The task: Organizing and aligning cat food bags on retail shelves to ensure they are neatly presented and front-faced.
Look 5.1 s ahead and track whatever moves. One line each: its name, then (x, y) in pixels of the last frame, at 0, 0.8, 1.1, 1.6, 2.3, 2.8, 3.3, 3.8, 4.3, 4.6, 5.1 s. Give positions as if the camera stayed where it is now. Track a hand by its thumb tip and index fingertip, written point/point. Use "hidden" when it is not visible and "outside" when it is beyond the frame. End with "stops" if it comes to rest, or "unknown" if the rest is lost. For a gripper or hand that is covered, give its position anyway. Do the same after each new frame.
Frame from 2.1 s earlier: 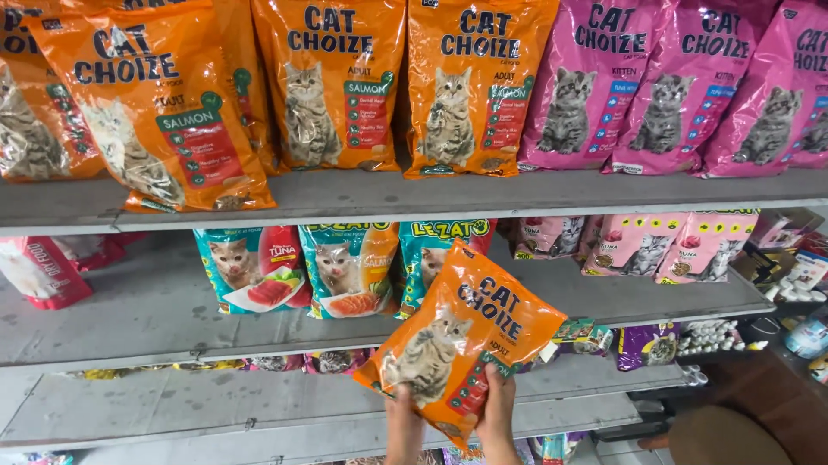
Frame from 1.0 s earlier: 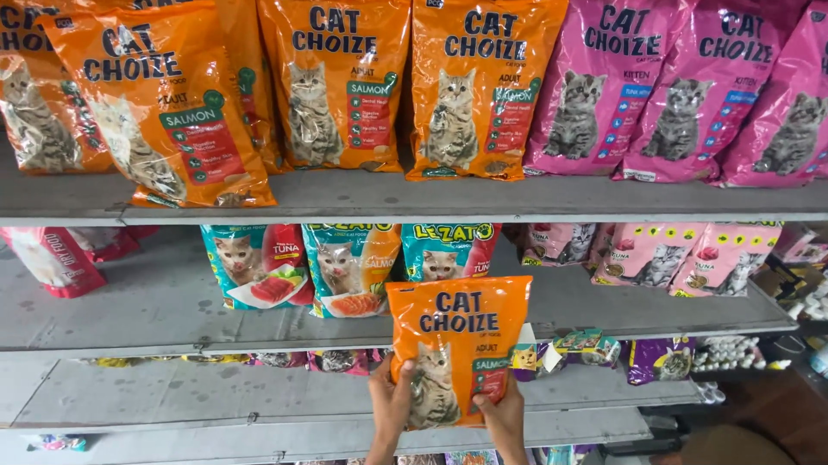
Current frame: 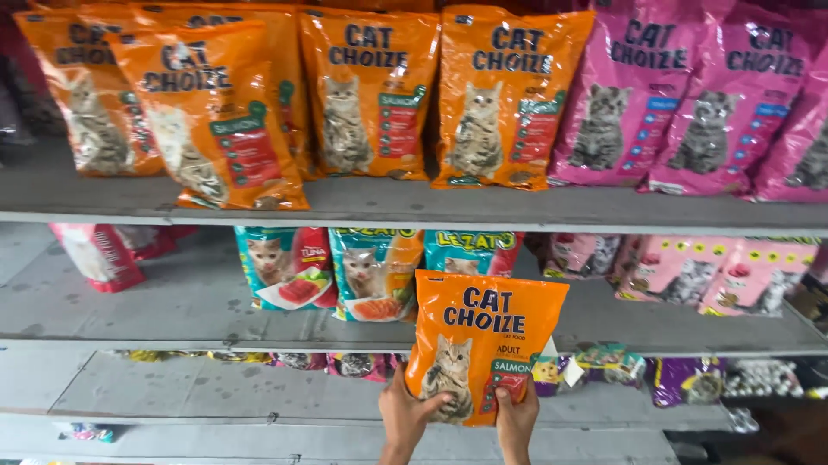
orange Cat Choize salmon bag: (481, 346) (383, 93) (372, 105) (371, 103) (376, 101) (377, 100) (375, 99) (359, 105) stops
orange Cat Choize salmon bag: (213, 116) (213, 116) (213, 116) (213, 116) (213, 116) (213, 116) (213, 116) (223, 116) (210, 124) (211, 122) (172, 127)
left hand: (450, 394)/(412, 370) (347, 136)/(325, 129) (332, 151)/(303, 118) (383, 159)/(350, 109) (381, 197)/(353, 116) (364, 198)/(345, 139) (186, 193)/(145, 168) (195, 179)/(155, 134) (192, 190)/(168, 156) (196, 195)/(169, 159) (111, 234)/(118, 237)
right hand: (501, 379)/(510, 366) (390, 134)/(428, 127) (381, 146)/(416, 129) (377, 148)/(373, 108) (354, 149)/(358, 104) (354, 167)/(357, 127) (354, 187)/(354, 150) (320, 176)/(344, 142) (149, 38)/(139, 16) (139, 29)/(160, 44) outside/(106, 8)

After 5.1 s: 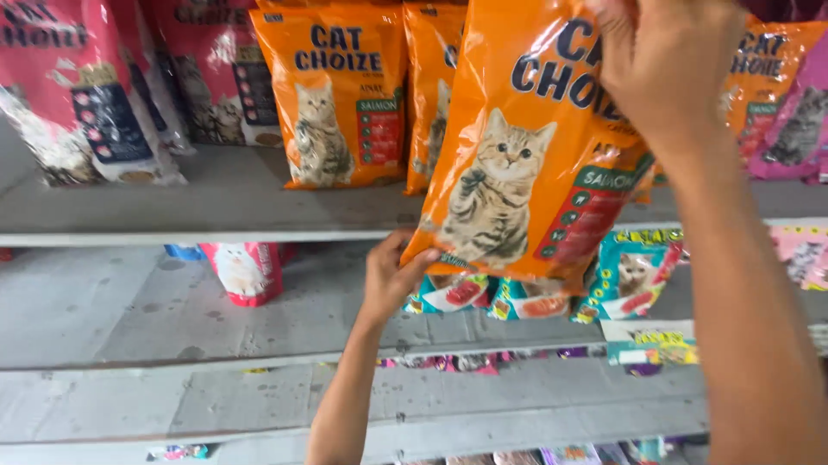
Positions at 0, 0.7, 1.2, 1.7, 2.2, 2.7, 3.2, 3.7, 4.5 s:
orange Cat Choize salmon bag: (537, 136) (502, 223) (537, 252) (538, 293) (547, 298) (525, 315) (499, 283) (525, 91) (500, 110)
left hand: (436, 251)/(425, 253) (496, 322)/(501, 331) (440, 353)/(443, 323) (518, 346)/(500, 305) (524, 355)/(494, 327) (497, 360)/(478, 331) (484, 338)/(463, 311) (488, 141)/(444, 126) (502, 164)/(514, 117)
right hand: (595, 3)/(608, 12) (535, 137)/(547, 142) (574, 168)/(584, 187) (534, 197)/(571, 214) (653, 151)/(669, 177) (587, 222)/(619, 234) (567, 331)/(561, 290) (524, 168)/(568, 133) (506, 155)/(522, 110)

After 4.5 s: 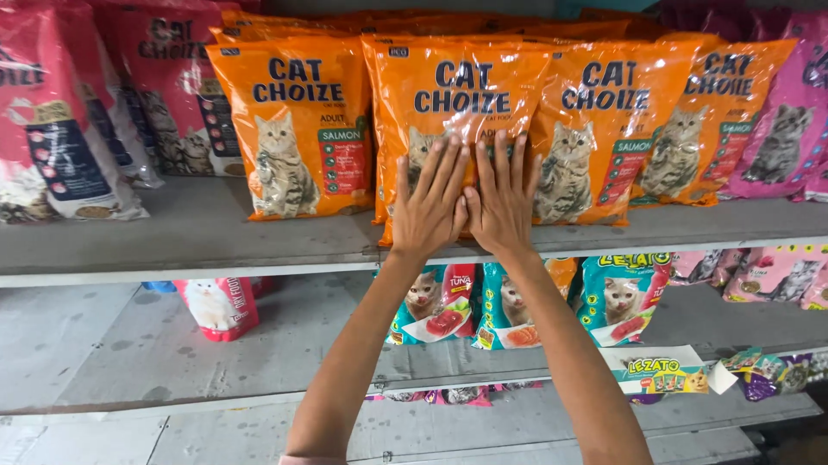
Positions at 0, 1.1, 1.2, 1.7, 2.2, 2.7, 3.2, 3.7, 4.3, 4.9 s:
orange Cat Choize salmon bag: (595, 132) (591, 135) (592, 136) (591, 135) (561, 159) stops
orange Cat Choize salmon bag: (298, 129) (298, 129) (298, 129) (298, 129) (298, 129) (298, 130) (300, 127) (277, 129) (298, 128) (292, 123)
left hand: (461, 195)/(469, 148) (484, 191)/(492, 147) (489, 192)/(493, 149) (495, 208)/(490, 163) (363, 209)/(319, 162) (278, 220)/(263, 208) (279, 209)/(252, 169) (185, 113)/(215, 121) (204, 79)/(248, 70) (170, 85)/(213, 88)
right hand: (465, 185)/(478, 140) (523, 213)/(562, 146) (524, 217)/(564, 152) (534, 226)/(567, 170) (469, 221)/(505, 171) (308, 215)/(296, 162) (304, 205)/(303, 155) (288, 211)/(297, 154) (291, 211)/(304, 142) (296, 209)/(309, 137)

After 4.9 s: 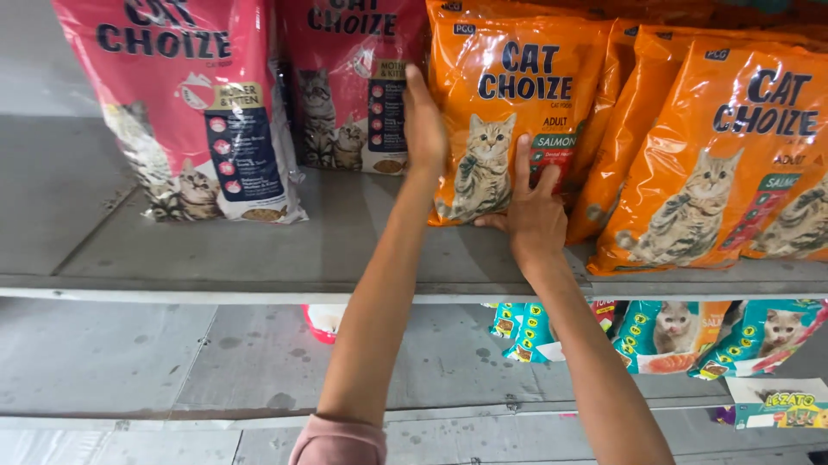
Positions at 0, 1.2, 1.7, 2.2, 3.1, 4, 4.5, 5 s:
orange Cat Choize salmon bag: (718, 158) (703, 158) (680, 178) stops
pink Cat Choize mother & kitten bag: (192, 101) hidden hidden (184, 93) (322, 82) (354, 84) (349, 78) (354, 83)
left hand: (415, 67)/(414, 69) (528, 212)/(532, 146) (487, 222)/(479, 156) (231, 180)/(100, 126) (302, 187)/(257, 122) (316, 170)/(259, 90) (337, 174)/(309, 104) (330, 183)/(309, 107)
right hand: (476, 218)/(527, 137) (617, 231)/(698, 171) (629, 280)/(696, 224) (392, 249)/(415, 194) (305, 185)/(358, 159) (329, 201)/(323, 121) (320, 196)/(327, 111) (337, 191)/(333, 112)

